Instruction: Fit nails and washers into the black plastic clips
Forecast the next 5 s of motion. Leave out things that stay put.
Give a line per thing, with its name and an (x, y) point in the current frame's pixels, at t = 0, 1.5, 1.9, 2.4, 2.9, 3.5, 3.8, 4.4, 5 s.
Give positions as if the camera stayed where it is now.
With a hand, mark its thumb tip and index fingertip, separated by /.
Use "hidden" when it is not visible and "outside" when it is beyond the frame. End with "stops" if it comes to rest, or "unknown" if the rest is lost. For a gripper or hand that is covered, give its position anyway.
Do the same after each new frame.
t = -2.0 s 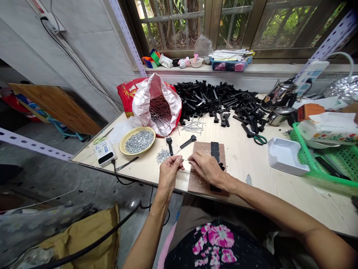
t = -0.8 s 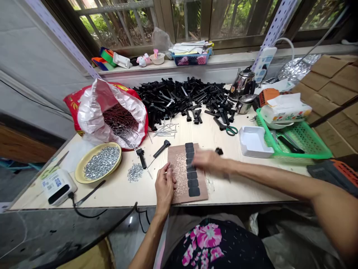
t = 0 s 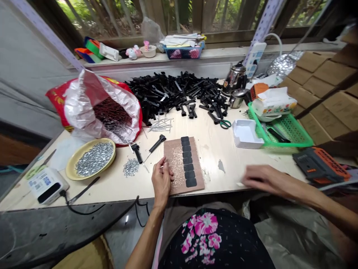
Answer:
black plastic clip with nail: (158, 143) (169, 151) (173, 159) (197, 155) (202, 153) (206, 156) (207, 158) (213, 152) (211, 148)
left hand: (168, 163)/(166, 157) (139, 170)/(143, 169) (143, 167)/(146, 167) (149, 165)/(152, 163) (157, 163)/(161, 162) (164, 160)/(166, 160) (167, 160)/(168, 159) (170, 161)/(157, 152) (168, 160)/(159, 151)
right hand: (244, 184)/(241, 186) (159, 154)/(154, 155) (161, 162)/(157, 162) (164, 163)/(160, 162) (168, 161)/(172, 162) (173, 161)/(175, 161) (176, 161)/(175, 160) (190, 158)/(190, 162) (190, 154)/(191, 157)

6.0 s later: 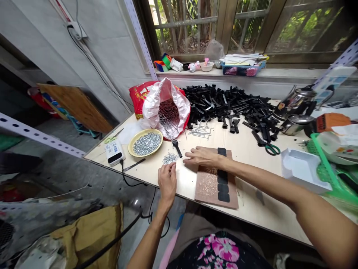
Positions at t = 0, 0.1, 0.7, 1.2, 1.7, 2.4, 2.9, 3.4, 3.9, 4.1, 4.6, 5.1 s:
black plastic clip with nail: (177, 148) (177, 148) (216, 138) (235, 159) (244, 164) (245, 165) (244, 173) (244, 175) (244, 174) (247, 172) (246, 175) (241, 178)
left hand: (176, 166)/(177, 164) (171, 164)/(172, 162) (183, 149)/(186, 153) (197, 151)/(197, 150) (202, 156)/(202, 156) (205, 156)/(203, 157) (207, 157)/(205, 159) (208, 157)/(207, 159) stops
right hand: (192, 160)/(188, 163) (187, 160)/(186, 161) (209, 134)/(204, 129) (207, 154)/(200, 150) (213, 158)/(212, 159) (214, 158)/(214, 160) (214, 160)/(214, 163) stops

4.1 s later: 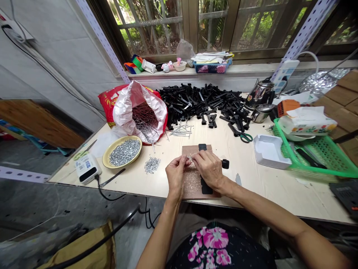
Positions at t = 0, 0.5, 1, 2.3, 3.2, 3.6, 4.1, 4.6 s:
black plastic clip with nail: (225, 164) (224, 166) (221, 170) hidden hidden (233, 157) (235, 149) (233, 158)
right hand: (194, 158)/(195, 160) (193, 160)/(196, 161) (193, 159)/(194, 161) (197, 160)/(197, 162) (200, 162)/(199, 159) (208, 153)/(207, 153) (212, 160)/(212, 162) (213, 162)/(212, 166)

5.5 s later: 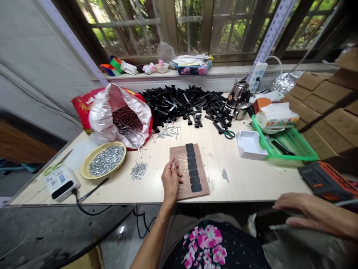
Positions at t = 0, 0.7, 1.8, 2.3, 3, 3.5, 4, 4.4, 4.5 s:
bunch of black plastic clips: hidden (196, 122) (179, 139) (167, 141) (168, 140) (178, 141) (166, 138) (164, 140) (161, 140)
left hand: (175, 163)/(174, 158) (178, 154)/(178, 152) (183, 140)/(182, 141) (173, 133)/(172, 132) (177, 137)/(177, 134) (183, 139)/(186, 138) (173, 133)/(171, 134) (171, 135)/(170, 136) (168, 133)/(169, 135)
right hand: (282, 213)/(276, 203) (194, 118)/(197, 119) (188, 141)/(184, 139) (184, 123)/(183, 122) (176, 124)/(176, 128) (175, 128)/(174, 132) (179, 130)/(180, 132) (184, 110)/(185, 115) (188, 109)/(188, 113)

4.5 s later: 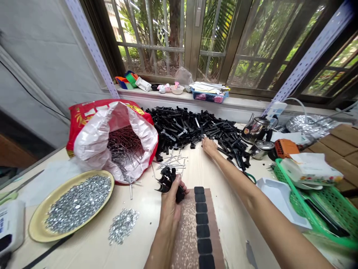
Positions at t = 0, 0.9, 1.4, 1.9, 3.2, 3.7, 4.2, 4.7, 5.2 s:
bunch of black plastic clips: (170, 183) outside outside outside (108, 260) (125, 248) (129, 246) (114, 253) (120, 242)
metal nail: hidden (147, 185) (151, 175) (153, 179) hidden (133, 227) (122, 246) hidden hidden
left hand: (182, 176)/(180, 175) (122, 259)/(117, 247) outside/(112, 253) (121, 264)/(114, 249) (126, 264)/(115, 244) (142, 253)/(135, 236) (144, 252)/(136, 233) (136, 255)/(128, 236) (141, 246)/(138, 233)
right hand: (204, 139)/(203, 142) (151, 210)/(145, 203) (152, 184)/(157, 182) (156, 195)/(158, 195) unknown

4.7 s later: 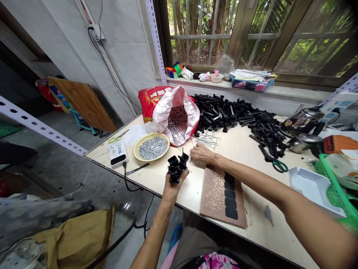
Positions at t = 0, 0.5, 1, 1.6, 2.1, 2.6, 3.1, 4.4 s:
bunch of black plastic clips: (177, 167) (179, 165) (192, 165) (193, 163) (193, 161) (190, 157) (190, 156) (183, 154)
metal nail: hidden (194, 161) (196, 149) hidden hidden hidden hidden hidden
left hand: (189, 171)/(183, 164) (191, 169)/(187, 165) (197, 173)/(195, 164) (197, 170)/(194, 163) (197, 169)/(196, 163) (200, 165)/(195, 160) (202, 163)/(196, 162) (197, 160)/(192, 159)
right hand: (193, 155)/(193, 157) (198, 158)/(199, 161) (200, 142)/(200, 129) (214, 143)/(213, 146) (216, 142)/(213, 143) (212, 136)/(210, 135) (212, 142)/(211, 145) (211, 144)/(209, 143)

